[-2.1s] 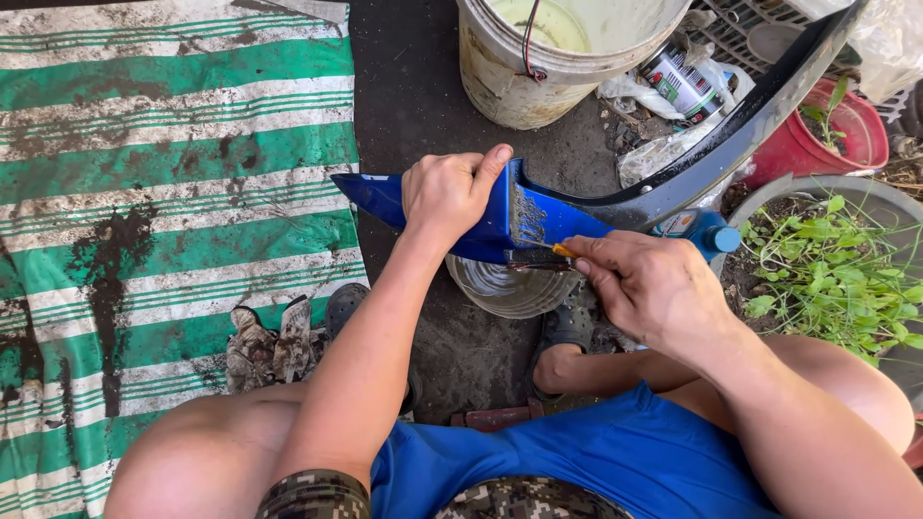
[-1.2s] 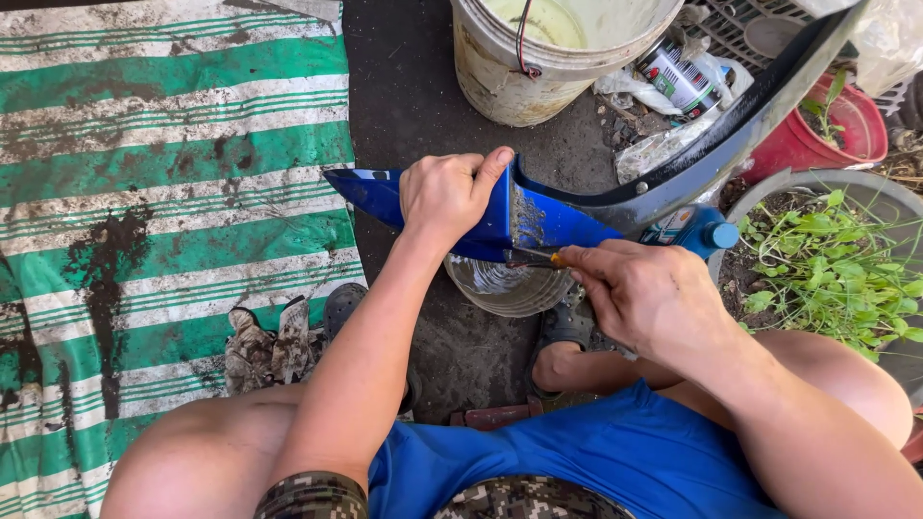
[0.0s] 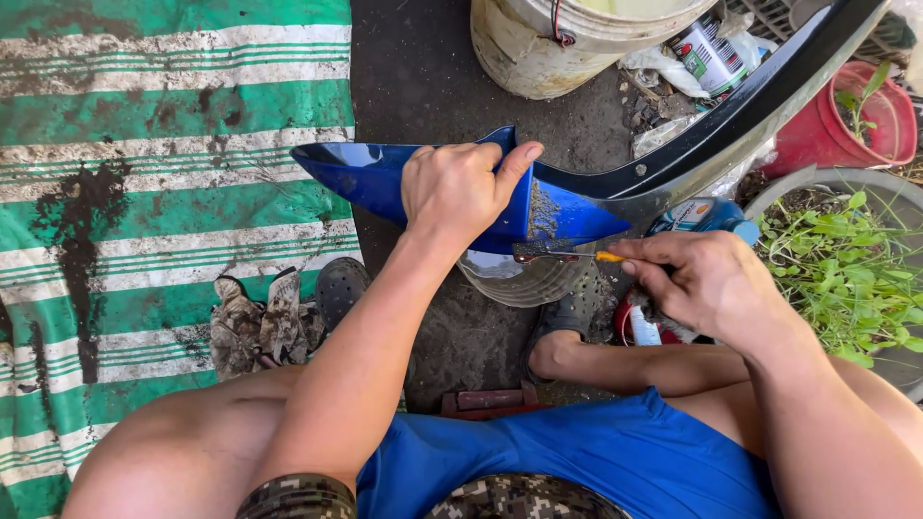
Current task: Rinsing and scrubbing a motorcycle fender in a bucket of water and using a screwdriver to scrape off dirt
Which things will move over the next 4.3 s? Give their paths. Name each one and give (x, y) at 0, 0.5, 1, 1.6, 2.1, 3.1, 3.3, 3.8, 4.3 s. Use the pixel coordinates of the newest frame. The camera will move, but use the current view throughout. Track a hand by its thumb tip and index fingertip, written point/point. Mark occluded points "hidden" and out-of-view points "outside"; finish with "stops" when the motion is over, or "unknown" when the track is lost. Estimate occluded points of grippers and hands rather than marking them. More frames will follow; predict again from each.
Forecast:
blue motorcycle fender: (551, 211) (553, 207) (555, 203) (556, 210) (557, 211) (561, 197) (563, 195) (563, 201) (561, 205)
orange-handled screwdriver: (606, 257) (613, 249) (590, 249) (584, 249) (579, 251) (599, 238) (650, 234) (671, 240) (642, 243)
gray scrubbing rag: hidden hidden hidden hidden hidden hidden (716, 297) (752, 309) (712, 301)
left hand: (535, 151)/(486, 182) (537, 145)/(488, 178) (534, 138)/(496, 170) (550, 144)/(498, 174) (555, 146)/(499, 177) (542, 115)/(491, 173) (539, 111)/(488, 175) (545, 120)/(494, 175) (550, 126)/(492, 178)
right hand: (630, 267)/(611, 248) (643, 260)/(620, 244) (614, 259)/(598, 239) (612, 254)/(599, 249) (609, 254)/(583, 244) (620, 237)/(609, 226) (677, 235)/(661, 225) (700, 237)/(688, 237) (664, 245)/(654, 237)

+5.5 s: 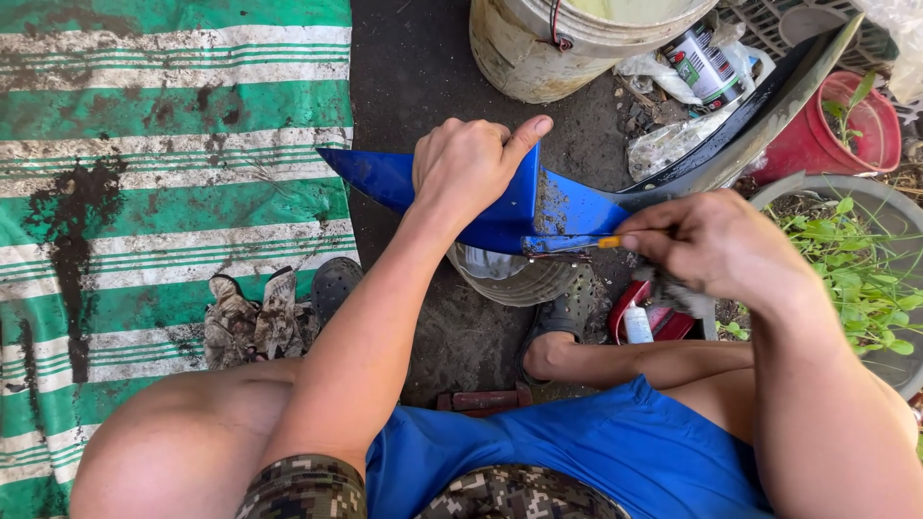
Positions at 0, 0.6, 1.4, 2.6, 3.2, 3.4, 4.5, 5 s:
blue motorcycle fender: (555, 205) (570, 211) (548, 226) (546, 227) (559, 223) (558, 223) (334, 237) (305, 214)
orange-handled screwdriver: (609, 242) (648, 240) hidden hidden hidden (582, 208) hidden hidden
left hand: (545, 127)/(491, 173) (562, 112)/(499, 167) (557, 128)/(521, 151) (568, 142)/(541, 155) (570, 143)/(537, 162) (570, 144)/(536, 161) (285, 123)/(241, 184) (250, 109)/(208, 185)
right hand: (630, 243)/(619, 242) (677, 238)/(665, 218) (576, 238)/(600, 257) (571, 226)/(595, 255) (613, 216)/(624, 242) (607, 221)/(621, 247) (521, 210)/(529, 212) (520, 212)/(525, 212)

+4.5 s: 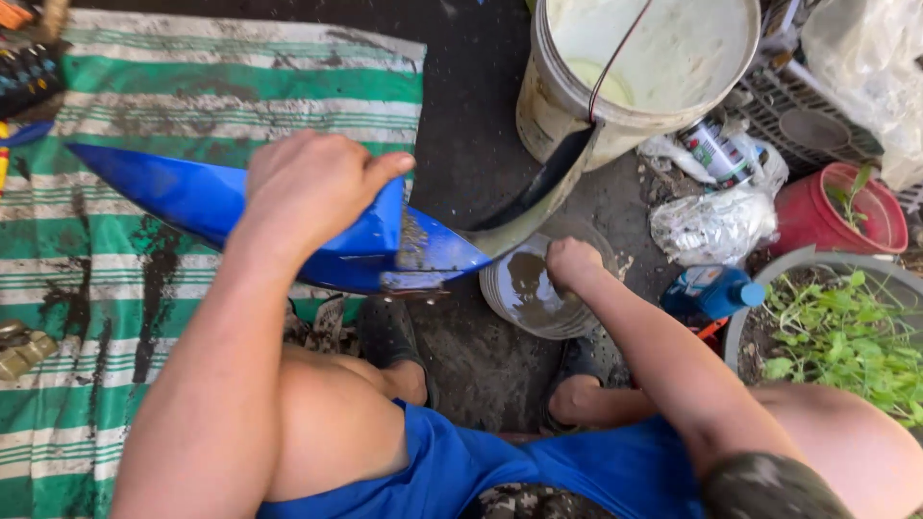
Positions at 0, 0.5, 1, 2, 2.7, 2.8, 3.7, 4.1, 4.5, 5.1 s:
blue motorcycle fender: (421, 242) (399, 225) (448, 260) (588, 235) (475, 203) (467, 197) (479, 200) (549, 227) (572, 247) (564, 239)
orange-handled screwdriver: hidden hidden (635, 296) (655, 272) (535, 268) (526, 264) (529, 273) hidden hidden hidden
gray scrubbing rag: hidden hidden (704, 335) (721, 324) hidden hidden (535, 306) (584, 284) (619, 258) (584, 224)
left hand: (406, 154)/(359, 198) (377, 146)/(333, 198) (442, 177)/(381, 228) (592, 172)/(533, 198) (466, 145)/(401, 173) (459, 142)/(391, 168) (465, 133)/(402, 167) (534, 161)/(492, 196) (545, 179)/(518, 218) (558, 188)/(530, 228)
right hand: (554, 260)/(559, 263) (552, 262)/(556, 263) (661, 294)/(638, 293) (679, 277)/(664, 266) (539, 264)/(550, 275) (527, 261)/(547, 277) (549, 303)/(544, 302) (582, 288)/(572, 266) (619, 268)/(629, 237) (579, 233)/(576, 199)

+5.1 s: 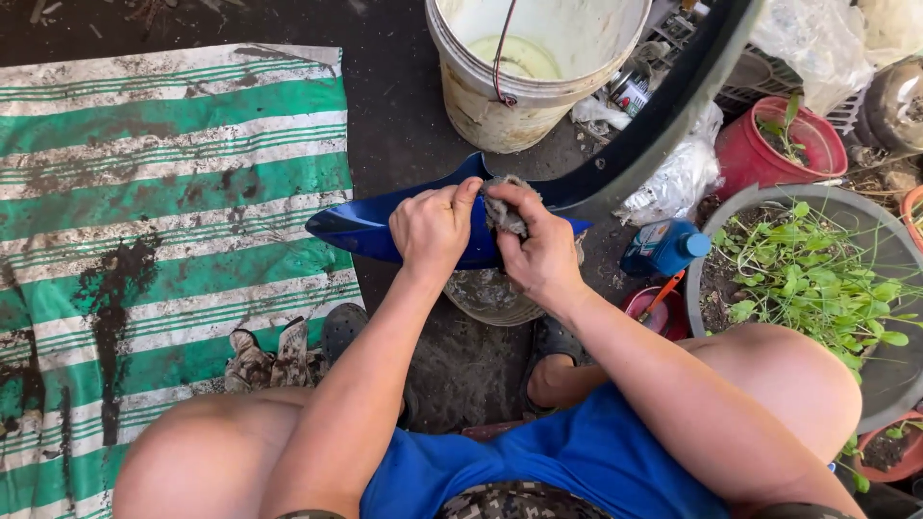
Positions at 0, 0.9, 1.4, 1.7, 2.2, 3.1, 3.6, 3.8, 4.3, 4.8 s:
blue motorcycle fender: (493, 226) (487, 215) (486, 213) (486, 208) (493, 213) (491, 214) (497, 215) (499, 222) (503, 236) (512, 231)
gray scrubbing rag: (506, 208) (506, 243) (496, 243) (501, 245) (508, 257) (509, 238) (507, 242) (524, 251) (511, 252) (585, 242)
left hand: (473, 176)/(458, 221) (448, 166)/(433, 212) (474, 175)/(454, 219) (446, 163)/(435, 214) (445, 166)/(441, 213) (450, 167)/(441, 217) (448, 163)/(443, 216) (448, 156)/(438, 215) (484, 161)/(457, 217) (492, 133)/(455, 189)
right hand: (505, 218)/(491, 184) (522, 254)/(503, 228) (498, 257)/(494, 238) (503, 279)/(494, 265) (507, 259)/(494, 244) (515, 265)/(498, 247) (515, 270)/(495, 249) (538, 276)/(517, 251) (522, 280)/(502, 260) (606, 235)/(587, 222)

